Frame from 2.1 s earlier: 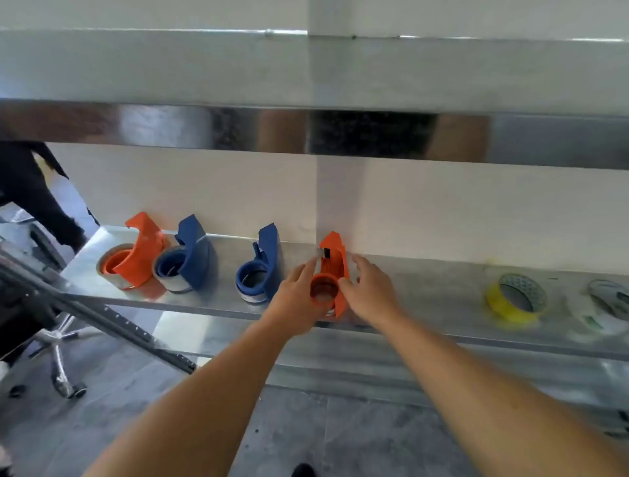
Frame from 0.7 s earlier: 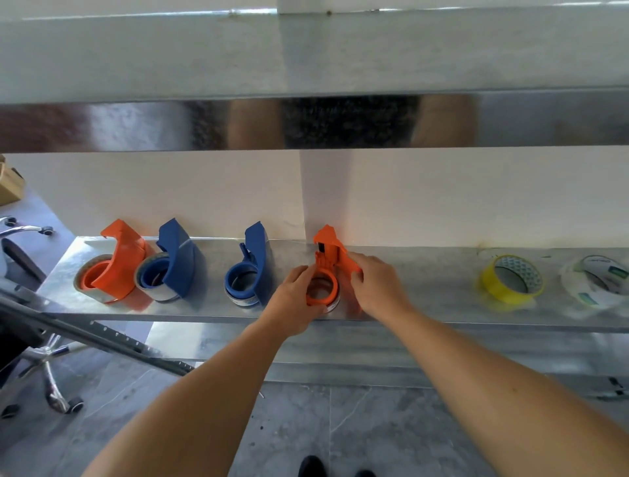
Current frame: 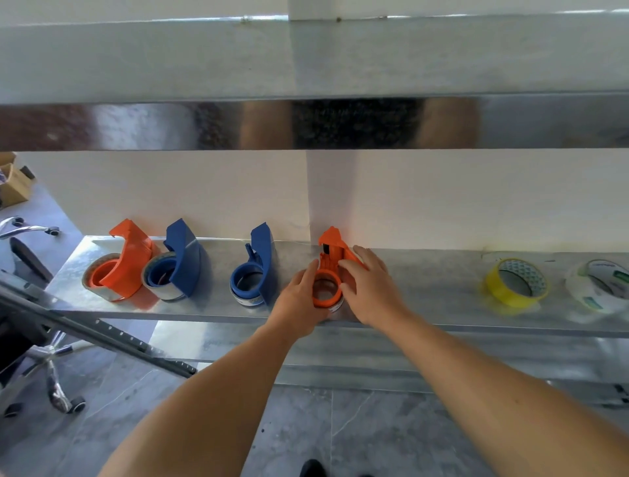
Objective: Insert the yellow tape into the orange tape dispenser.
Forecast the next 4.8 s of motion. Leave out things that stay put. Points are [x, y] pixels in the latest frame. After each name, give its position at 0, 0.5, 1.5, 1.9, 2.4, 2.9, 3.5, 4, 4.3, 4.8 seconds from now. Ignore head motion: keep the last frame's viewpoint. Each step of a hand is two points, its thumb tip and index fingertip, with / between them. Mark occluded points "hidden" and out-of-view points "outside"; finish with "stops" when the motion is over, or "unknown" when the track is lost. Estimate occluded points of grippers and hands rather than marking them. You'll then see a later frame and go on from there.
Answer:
nearly empty clear tape roll: [325, 294] [326, 278] [418, 264] [454, 266] [444, 273] [439, 279] stops
left hand: [336, 309]/[314, 256] [339, 298]/[310, 244] [423, 288]/[403, 225] [458, 290]/[435, 233] [454, 288]/[431, 243] [444, 294]/[426, 256] [444, 295]/[424, 253] [456, 282]/[445, 239] [488, 286]/[478, 238] [535, 284]/[516, 246]
right hand: [342, 281]/[340, 262] [345, 273]/[346, 249] [423, 287]/[443, 245] [461, 287]/[472, 249] [448, 290]/[455, 257] [444, 293]/[452, 260] [447, 293]/[455, 258] [473, 282]/[480, 256] [512, 283]/[520, 261] [564, 282]/[562, 263]

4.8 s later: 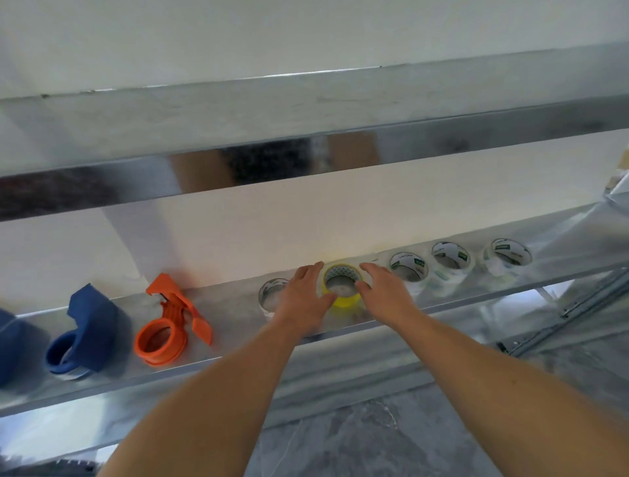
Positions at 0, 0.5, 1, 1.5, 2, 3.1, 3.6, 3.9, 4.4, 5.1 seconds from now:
yellow tape roll: [342, 283] [341, 285] [333, 272] [281, 275] [188, 307] [160, 315] [153, 303] [158, 309] [163, 316] [166, 314]
left hand: [334, 288]/[321, 258] [336, 283]/[324, 272] [323, 275]/[312, 259] [267, 277]/[260, 259] [115, 333]/[134, 312] [98, 322]/[98, 279] [91, 325]/[73, 288] [99, 333]/[90, 286] [88, 337]/[93, 301] [93, 329]/[100, 303]
right hand: [358, 281]/[361, 264] [361, 276]/[363, 270] [356, 266]/[352, 257] [314, 265]/[297, 258] [218, 325]/[207, 298] [154, 313]/[128, 311] [138, 324]/[144, 268] [137, 323]/[142, 273] [150, 308]/[144, 277] [155, 307]/[148, 276]

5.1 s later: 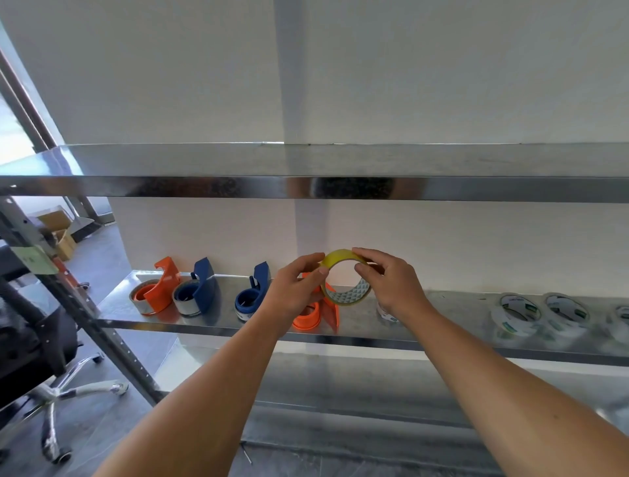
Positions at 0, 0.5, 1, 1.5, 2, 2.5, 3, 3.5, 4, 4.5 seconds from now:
yellow tape roll: [345, 276] [335, 280] [304, 280] [304, 293] [305, 303] [308, 313] [311, 313] [304, 306] [307, 311] [308, 311]
left hand: [324, 265]/[324, 255] [317, 272]/[315, 262] [289, 272]/[291, 267] [292, 286]/[295, 286] [294, 293]/[296, 297] [294, 302]/[297, 306] [299, 305]/[301, 307] [303, 290]/[294, 292] [309, 295]/[301, 289] [311, 297]/[306, 291]
right hand: [357, 262]/[353, 245] [346, 265]/[340, 251] [316, 263]/[315, 257] [327, 275]/[327, 270] [321, 282]/[320, 279] [326, 288]/[325, 280] [332, 292]/[326, 291] [328, 300]/[325, 294] [325, 304]/[322, 303] [323, 294]/[320, 293]

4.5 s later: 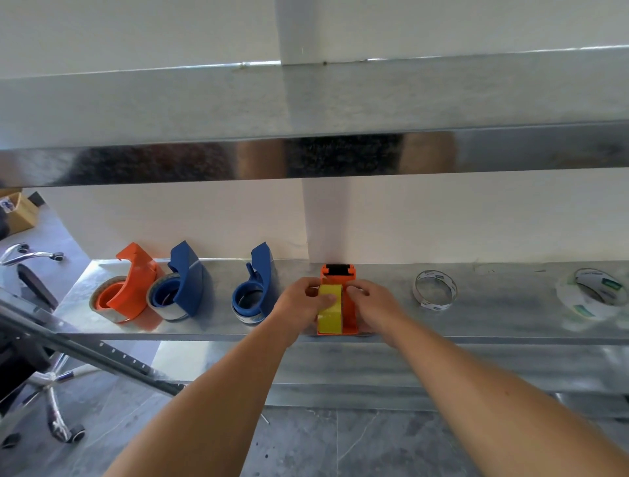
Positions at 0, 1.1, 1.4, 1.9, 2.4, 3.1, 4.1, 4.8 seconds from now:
orange tape dispenser: [339, 298] [344, 296] [344, 293] [338, 293] [339, 288] [335, 284] stops
left hand: [333, 293]/[325, 282] [333, 313]/[330, 287] [327, 313]/[331, 291] [332, 299]/[327, 293] [329, 296]/[328, 295] [327, 290]/[326, 290] [335, 301]/[336, 294] [330, 289]/[329, 292]
right hand: [348, 286]/[342, 282] [355, 272]/[351, 283] [357, 267]/[357, 278] [346, 272]/[345, 280] [353, 269]/[363, 253] [340, 281]/[350, 275] [344, 272]/[339, 275] [333, 274]/[330, 276]

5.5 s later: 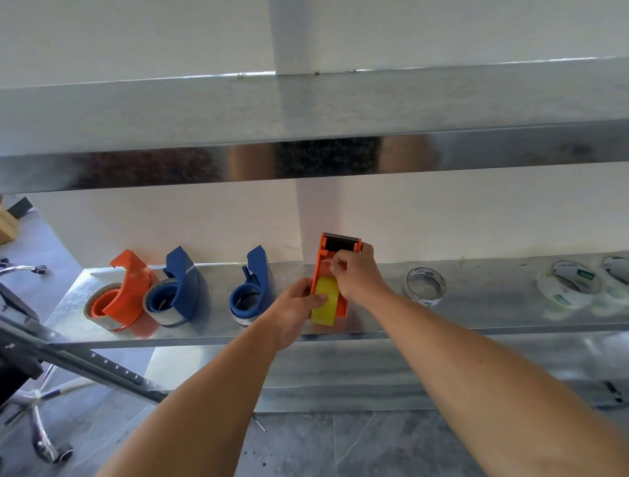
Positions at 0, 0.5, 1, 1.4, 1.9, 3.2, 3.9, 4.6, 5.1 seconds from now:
yellow tape roll: [325, 300] [321, 305] [323, 306] [317, 307] [322, 296] [318, 308] [318, 304] [314, 301] [311, 305]
left hand: [325, 295]/[327, 288] [320, 277]/[321, 287] [320, 275]/[319, 289] [321, 285]/[324, 290] [330, 275]/[333, 278] [324, 281]/[328, 289] [324, 288]/[329, 285] [317, 288]/[321, 284] [313, 298]/[319, 292]
right hand: [332, 262]/[329, 268] [325, 266]/[326, 273] [328, 262]/[325, 267] [328, 266]/[325, 269] [339, 252]/[336, 260] [321, 270]/[324, 273] [326, 255]/[327, 256] [325, 242]/[327, 247] [328, 236]/[331, 242]

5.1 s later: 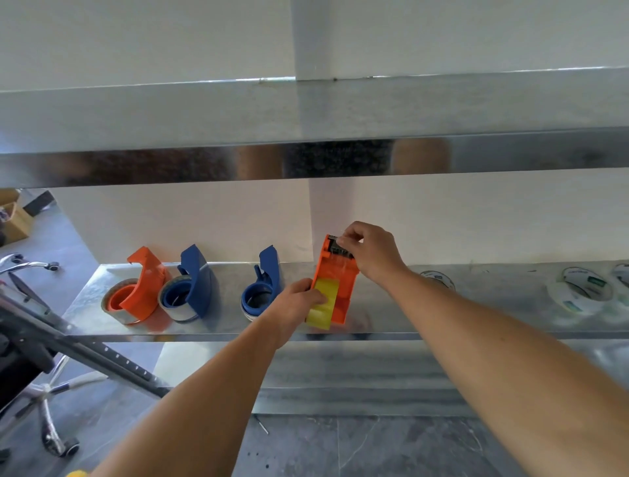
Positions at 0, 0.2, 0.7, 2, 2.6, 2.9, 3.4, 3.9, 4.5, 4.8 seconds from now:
orange tape dispenser: [334, 280] [335, 282] [335, 279] [346, 274] [347, 276] [351, 273] [352, 271] [353, 278] [350, 271] [343, 267]
yellow tape roll: [322, 303] [321, 305] [323, 304] [332, 301] [329, 301] [335, 299] [335, 296] [331, 296] [327, 289] [327, 286]
left hand: [325, 296]/[330, 290] [330, 277]/[330, 287] [329, 298]/[328, 290] [338, 296]/[337, 287] [334, 296]/[335, 293] [338, 294]/[340, 292] [336, 294]/[341, 293] [331, 292]/[336, 295] [325, 284]/[331, 286] [327, 278]/[332, 284]
right hand: [340, 236]/[343, 242] [339, 234]/[343, 243] [349, 226]/[349, 237] [362, 212]/[362, 222] [363, 219]/[362, 221] [368, 215]/[366, 220] [372, 212]/[368, 214] [373, 233]/[371, 233] [371, 244]/[365, 233] [369, 225]/[361, 229]

